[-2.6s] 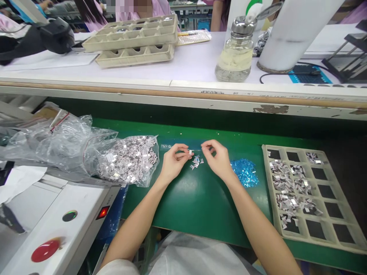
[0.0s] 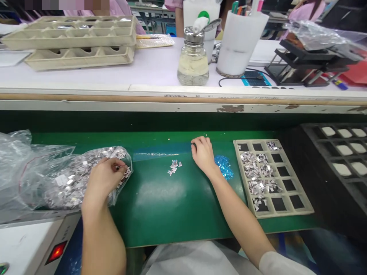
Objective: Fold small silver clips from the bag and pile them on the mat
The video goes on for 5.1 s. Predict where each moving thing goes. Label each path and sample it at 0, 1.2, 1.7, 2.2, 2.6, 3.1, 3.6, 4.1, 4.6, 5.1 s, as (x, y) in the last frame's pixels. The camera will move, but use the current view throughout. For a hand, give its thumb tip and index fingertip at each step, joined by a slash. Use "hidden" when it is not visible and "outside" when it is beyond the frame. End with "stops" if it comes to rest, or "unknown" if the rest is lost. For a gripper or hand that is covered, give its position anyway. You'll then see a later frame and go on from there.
small silver clip: hidden (169, 157) (169, 159) (169, 159) (169, 155) (170, 156) (172, 156) (173, 164) (171, 166) hidden
left hand: (125, 167)/(124, 167) (169, 161)/(165, 157) unknown
right hand: (194, 145)/(191, 144) (171, 155)/(168, 155) (169, 160)/(169, 159) (172, 158)/(171, 157) (174, 154)/(171, 155) (174, 154)/(171, 155) (174, 157)/(169, 152) (176, 162)/(171, 165) (175, 166)/(171, 165) (194, 145)/(191, 140)

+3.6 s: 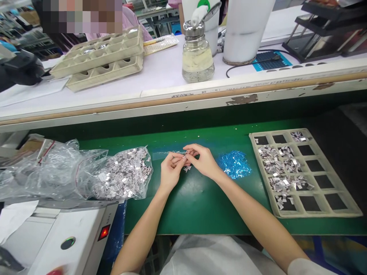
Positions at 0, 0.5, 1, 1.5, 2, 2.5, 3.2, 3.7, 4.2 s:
small silver clip: (185, 154) (187, 162) (185, 164) hidden hidden hidden hidden hidden hidden
small silver clip: hidden hidden hidden hidden (163, 155) (181, 157) (183, 157) (187, 159) hidden
left hand: (187, 158)/(183, 158) (152, 154)/(150, 154) (149, 161)/(145, 158) (147, 162)/(146, 156) (163, 156)/(157, 155) (183, 161)/(177, 156) (186, 164)/(182, 157) (174, 159)/(168, 155) (150, 162)/(148, 164)
right hand: (188, 155)/(182, 151) (190, 160)/(185, 163) (189, 163)/(185, 163) (207, 142)/(203, 137) (207, 142)/(204, 143) (186, 156)/(183, 159) (187, 158)/(181, 159) (190, 160)/(182, 160) (190, 160)/(185, 156)

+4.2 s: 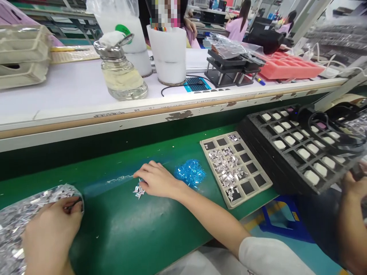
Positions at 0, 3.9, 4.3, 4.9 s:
left hand: (79, 202)/(77, 206) (135, 179)/(130, 182) (133, 182)/(129, 182) (133, 182)/(131, 181)
right hand: (142, 181)/(136, 179) (130, 183)/(130, 182) (133, 176)/(131, 179) (135, 177)/(128, 173)

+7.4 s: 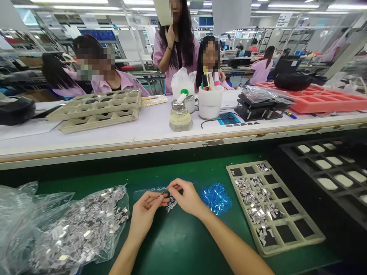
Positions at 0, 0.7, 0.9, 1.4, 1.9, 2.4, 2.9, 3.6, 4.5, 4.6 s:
small silver clip: hidden hidden hidden hidden hidden hidden (128, 199) (164, 193) (169, 198) (169, 197)
left hand: (165, 195)/(163, 196) (169, 196)/(165, 195) (169, 196)/(165, 195) (170, 197)/(166, 195) (121, 199)/(125, 196) (126, 209)/(126, 208) (129, 198)/(126, 200) (166, 196)/(163, 195) (147, 193)/(147, 190) (131, 193)/(133, 191)
right hand: (171, 188)/(169, 190) (168, 190)/(167, 192) (169, 190)/(167, 192) (170, 192)/(165, 188) (173, 197)/(169, 197) (188, 176)/(184, 172) (187, 177)/(184, 175) (167, 190)/(166, 191) (172, 195)/(167, 193) (172, 196)/(169, 195)

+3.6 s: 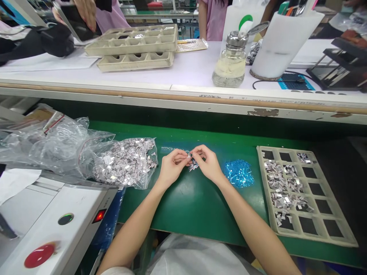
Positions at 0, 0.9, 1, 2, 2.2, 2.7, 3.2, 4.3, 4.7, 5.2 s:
small silver clip: hidden hidden hidden hidden (179, 148) (186, 154) (187, 155) (188, 155) (188, 156) (192, 154)
left hand: (192, 158)/(187, 157) (174, 151)/(173, 148) (160, 147)/(162, 146) (165, 146)/(168, 144) (178, 150)/(181, 148) (186, 155)/(188, 152) (187, 157)/(189, 153) (189, 157)/(190, 157) (189, 155)/(187, 155) (192, 157)/(189, 158)
right hand: (193, 153)/(192, 154) (195, 159)/(192, 156) (195, 160)/(192, 158) (210, 147)/(207, 137) (209, 147)/(206, 139) (208, 144)/(208, 139) (210, 145)/(210, 139) (213, 146)/(209, 145) (207, 146)/(204, 147) (195, 153)/(193, 154)

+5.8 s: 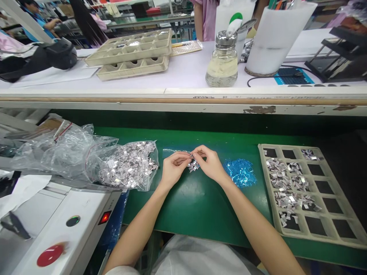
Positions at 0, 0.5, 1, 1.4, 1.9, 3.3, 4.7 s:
left hand: (192, 160)/(191, 158) (192, 159)/(189, 157) (194, 160)/(190, 157) (190, 160)/(188, 153) (156, 160)/(159, 158) (183, 158)/(182, 155) (191, 161)/(188, 157)
right hand: (194, 154)/(193, 154) (194, 154)/(192, 155) (195, 157)/(191, 152) (196, 158)/(191, 155) (197, 159)/(196, 159) (213, 147)/(210, 146) (193, 159)/(189, 155)

